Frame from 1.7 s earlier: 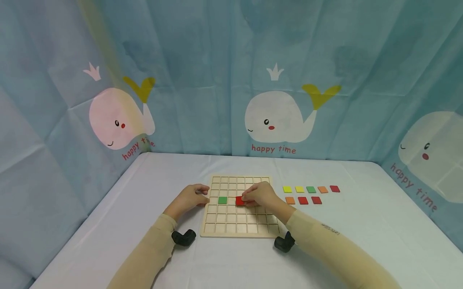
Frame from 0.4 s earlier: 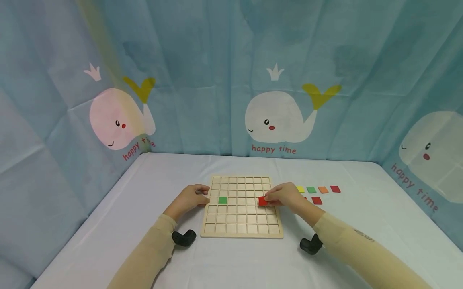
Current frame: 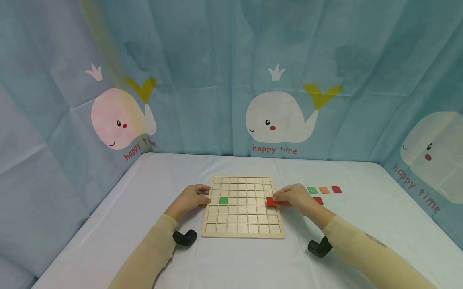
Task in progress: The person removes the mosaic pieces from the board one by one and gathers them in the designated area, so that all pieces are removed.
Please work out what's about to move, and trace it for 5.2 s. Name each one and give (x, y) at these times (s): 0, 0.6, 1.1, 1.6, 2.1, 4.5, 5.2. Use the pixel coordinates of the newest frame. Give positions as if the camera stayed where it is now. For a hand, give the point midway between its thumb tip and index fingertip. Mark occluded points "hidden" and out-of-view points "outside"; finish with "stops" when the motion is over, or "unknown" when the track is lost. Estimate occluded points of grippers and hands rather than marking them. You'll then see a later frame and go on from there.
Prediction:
red square mosaic tile: (271, 201) (280, 200) (290, 196) (302, 195) (313, 194) (330, 199) (330, 200)
right hand: (269, 199) (278, 198) (288, 194) (300, 193) (312, 192) (331, 191) (285, 194)

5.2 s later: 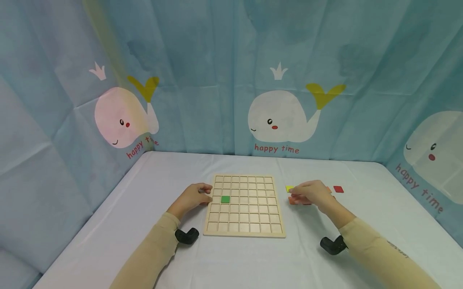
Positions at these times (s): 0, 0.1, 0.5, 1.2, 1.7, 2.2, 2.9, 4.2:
right hand: (287, 193) (281, 194) (263, 195) (243, 199) (233, 199) (226, 199) (224, 198) (221, 197)

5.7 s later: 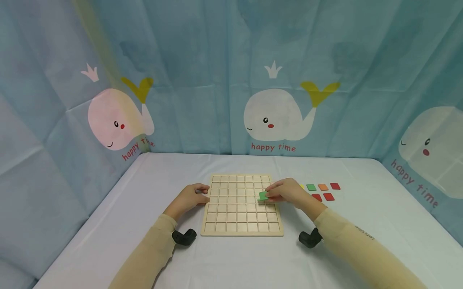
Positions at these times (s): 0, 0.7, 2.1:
green square mosaic tile: (263, 196) (287, 195) (316, 192)
right hand: (261, 194) (285, 194) (315, 190)

